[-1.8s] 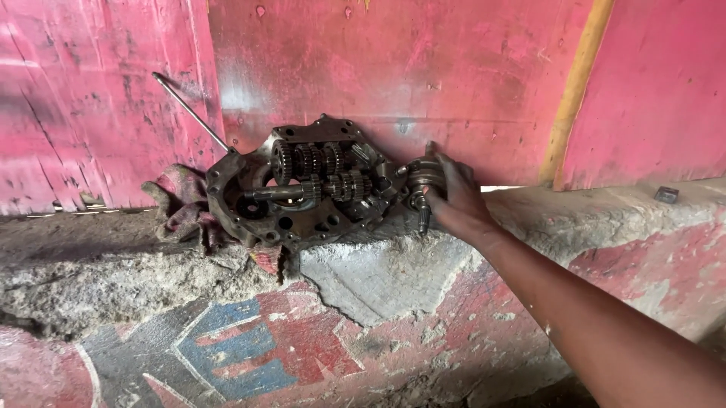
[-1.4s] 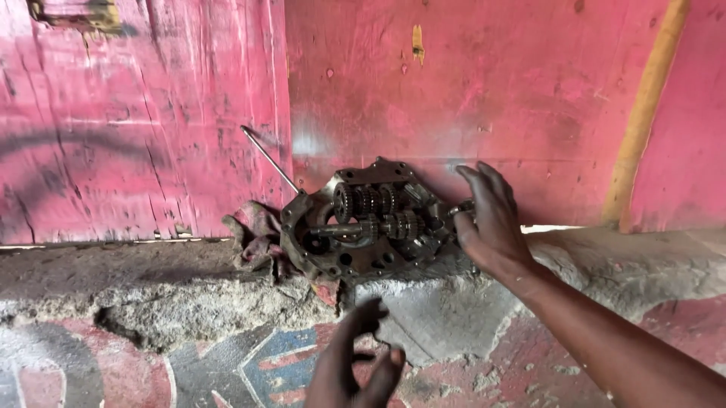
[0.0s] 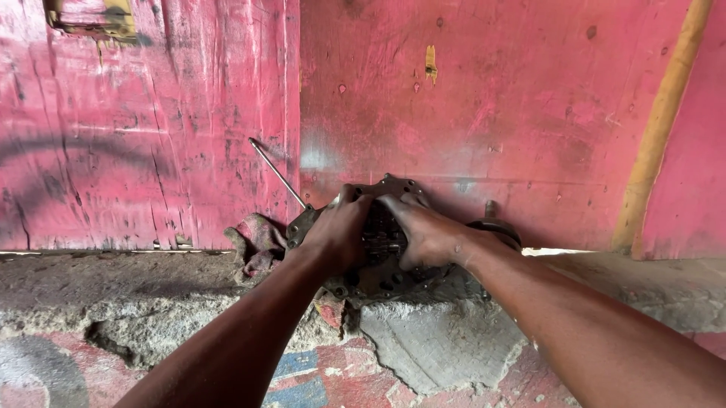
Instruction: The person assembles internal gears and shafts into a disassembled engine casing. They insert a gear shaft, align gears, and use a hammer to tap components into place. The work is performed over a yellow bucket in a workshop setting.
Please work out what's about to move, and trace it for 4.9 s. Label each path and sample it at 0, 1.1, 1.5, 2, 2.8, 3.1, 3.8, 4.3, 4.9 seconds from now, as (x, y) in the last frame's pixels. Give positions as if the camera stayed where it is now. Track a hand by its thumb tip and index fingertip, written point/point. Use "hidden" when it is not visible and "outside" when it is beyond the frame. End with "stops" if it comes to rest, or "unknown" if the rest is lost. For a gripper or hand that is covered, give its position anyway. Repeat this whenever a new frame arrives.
gear shaft with large end gear: (377, 221) outside outside outside outside outside outside outside outside
long splined gear shaft: (382, 246) outside outside outside outside outside outside outside outside
left hand: (356, 247)/(374, 202) outside outside outside outside outside outside outside outside
right hand: (404, 267)/(383, 209) outside outside unknown

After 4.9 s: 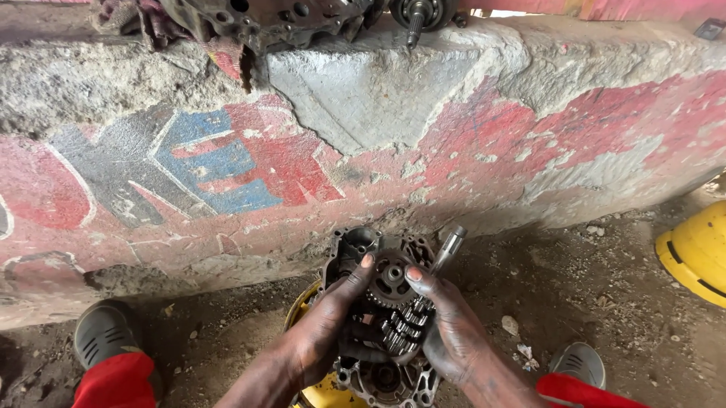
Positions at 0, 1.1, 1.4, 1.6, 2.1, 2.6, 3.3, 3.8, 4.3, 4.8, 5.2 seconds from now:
gear shaft with large end gear: (390, 284) (432, 248) (425, 251) (430, 251) (427, 258) (416, 271) (410, 273) (422, 266) (428, 257) (420, 252) (410, 258)
long splined gear shaft: (415, 311) (445, 290) (438, 293) (446, 293) (445, 300) (437, 311) (427, 314) (434, 306) (433, 298) (428, 296) (424, 297)
engine casing half with long stud: (381, 321) (376, 316) (381, 324) (378, 328) (366, 345) (360, 355) stops
left hand: (367, 255)/(401, 288) (330, 293)/(324, 307) (331, 312)/(320, 336) (329, 328)/(316, 350) (328, 379)/outside outside/(394, 391) (364, 299)/(367, 291) (368, 314)/(368, 310) (381, 328)/(380, 312) (371, 326)/(371, 323) (370, 318)/(369, 323)
right hand: (412, 276)/(398, 275) (463, 239)/(440, 246) (456, 240)/(429, 249) (458, 241)/(440, 249) (453, 249)/(444, 257) (443, 260)/(431, 267) (452, 260)/(428, 268) (462, 257)/(429, 252) (467, 254)/(430, 249) (463, 252)/(427, 243) (450, 258)/(423, 258)

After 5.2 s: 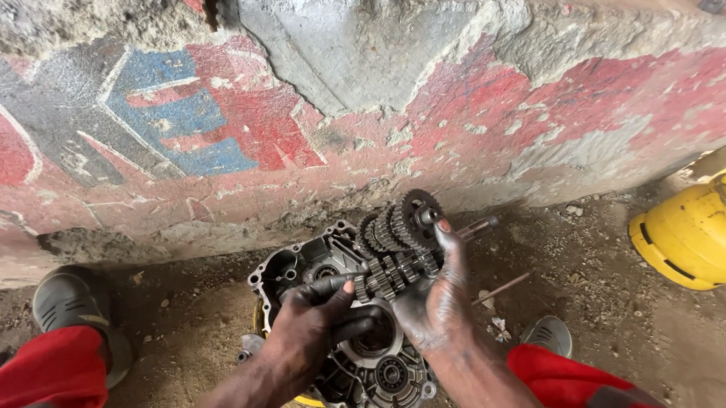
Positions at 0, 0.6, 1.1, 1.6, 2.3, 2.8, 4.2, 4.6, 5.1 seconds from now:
gear shaft with large end gear: (399, 226) (398, 227) (395, 226) (391, 229) (387, 231) (362, 233) (323, 326) stops
long splined gear shaft: (411, 266) (410, 267) (408, 268) (406, 269) (404, 271) (372, 280) (371, 293) (372, 298) (371, 300)
left hand: (354, 286)/(354, 292) (365, 298)/(361, 280) (359, 288)/(359, 295) (367, 302)/(360, 279) (330, 251)/(348, 268) (303, 220)/(334, 247) (315, 267)/(337, 281) (309, 270)/(333, 283) (307, 270)/(331, 290)
right hand: (440, 227)/(412, 227) (438, 226)/(408, 222) (435, 225)/(401, 218) (427, 231)/(395, 227) (419, 227)/(396, 225) (389, 223)/(363, 234) (369, 238)/(347, 273) (372, 247)/(354, 273) (373, 251)/(359, 270)

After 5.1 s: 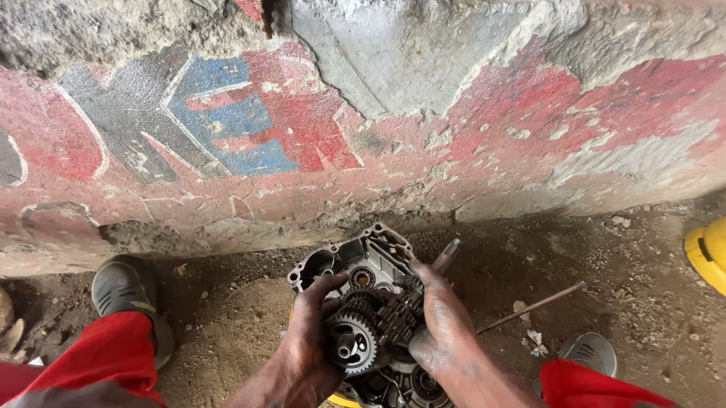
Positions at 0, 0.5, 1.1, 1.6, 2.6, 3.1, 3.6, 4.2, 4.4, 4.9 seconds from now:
gear shaft with large end gear: (356, 331) (346, 321) (342, 304) (352, 301) (351, 268) (354, 268) (349, 264) stops
long splined gear shaft: (407, 308) (409, 299) (423, 280) (438, 264) (439, 258) (429, 259) (401, 261) (407, 253) (413, 244) (424, 239)
left hand: (344, 275)/(367, 296) (336, 267)/(357, 284) (331, 257)/(341, 266) (347, 265)/(357, 260) (343, 234)/(362, 260) (340, 237)/(366, 260) (329, 233)/(367, 267) (336, 230)/(365, 265) (337, 230)/(363, 267) (334, 230)/(364, 255)
right hand: (410, 259)/(395, 277) (398, 270)/(394, 275) (450, 255)/(426, 254) (441, 261)/(437, 242) (437, 261)/(441, 256) (428, 262)/(416, 245) (394, 267)/(386, 243) (398, 262)/(389, 243) (410, 252)/(410, 224) (418, 245)/(416, 221)

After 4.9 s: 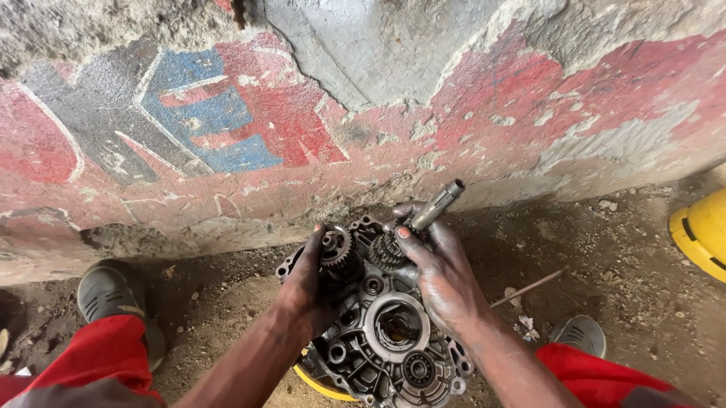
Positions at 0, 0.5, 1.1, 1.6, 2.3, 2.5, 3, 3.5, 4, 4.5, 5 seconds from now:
long splined gear shaft: (408, 230) (435, 226) (443, 227) (410, 203) (390, 211) (402, 250) (382, 316) (394, 345) (388, 348) stops
left hand: (319, 225)/(350, 249) (313, 238)/(349, 254) (314, 234)/(353, 251) (313, 239)/(356, 259) (312, 233)/(348, 252) (318, 232)/(352, 256) (324, 231)/(354, 257) (322, 233)/(351, 255) (323, 231)/(356, 257) (324, 239)/(351, 251) (327, 248)/(358, 263)
right hand: (403, 236)/(400, 213) (409, 232)/(406, 210) (408, 232)/(406, 211) (407, 213)/(403, 185) (375, 228)/(367, 211) (389, 257)/(383, 243) (374, 342)/(390, 335) (377, 332)/(389, 323) (398, 299)/(391, 290) (430, 265)/(437, 273) (423, 272)/(430, 281)

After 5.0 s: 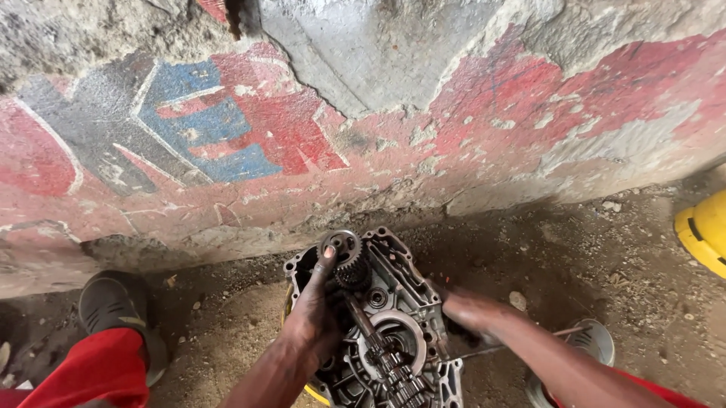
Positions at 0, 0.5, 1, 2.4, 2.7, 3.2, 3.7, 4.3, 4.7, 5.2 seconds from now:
gear shaft with large end gear: (346, 261) (333, 267) (327, 270) (347, 258) (349, 259) (352, 261) (349, 261) (352, 252) (352, 259) (351, 263)
metal hammer: hidden (434, 293) (443, 275) (381, 227) (373, 233) (372, 235) (370, 233) (371, 211) (367, 214) (371, 240)
left hand: (326, 253)/(358, 267) (315, 269)/(341, 279) (309, 275)/(327, 285) (338, 254)/(347, 267) (324, 247)/(351, 259) (331, 248)/(350, 254) (330, 250)/(340, 255) (333, 247)/(341, 251) (337, 253)/(352, 253) (332, 251)/(349, 251)
right hand: (423, 276)/(431, 285) (467, 307)/(459, 269) (452, 269)/(494, 276) (419, 270)/(407, 235) (408, 268)/(397, 234) (401, 260)/(391, 232) (403, 262)/(393, 232) (407, 261)/(393, 224) (401, 256)/(386, 225) (404, 270)/(393, 245)

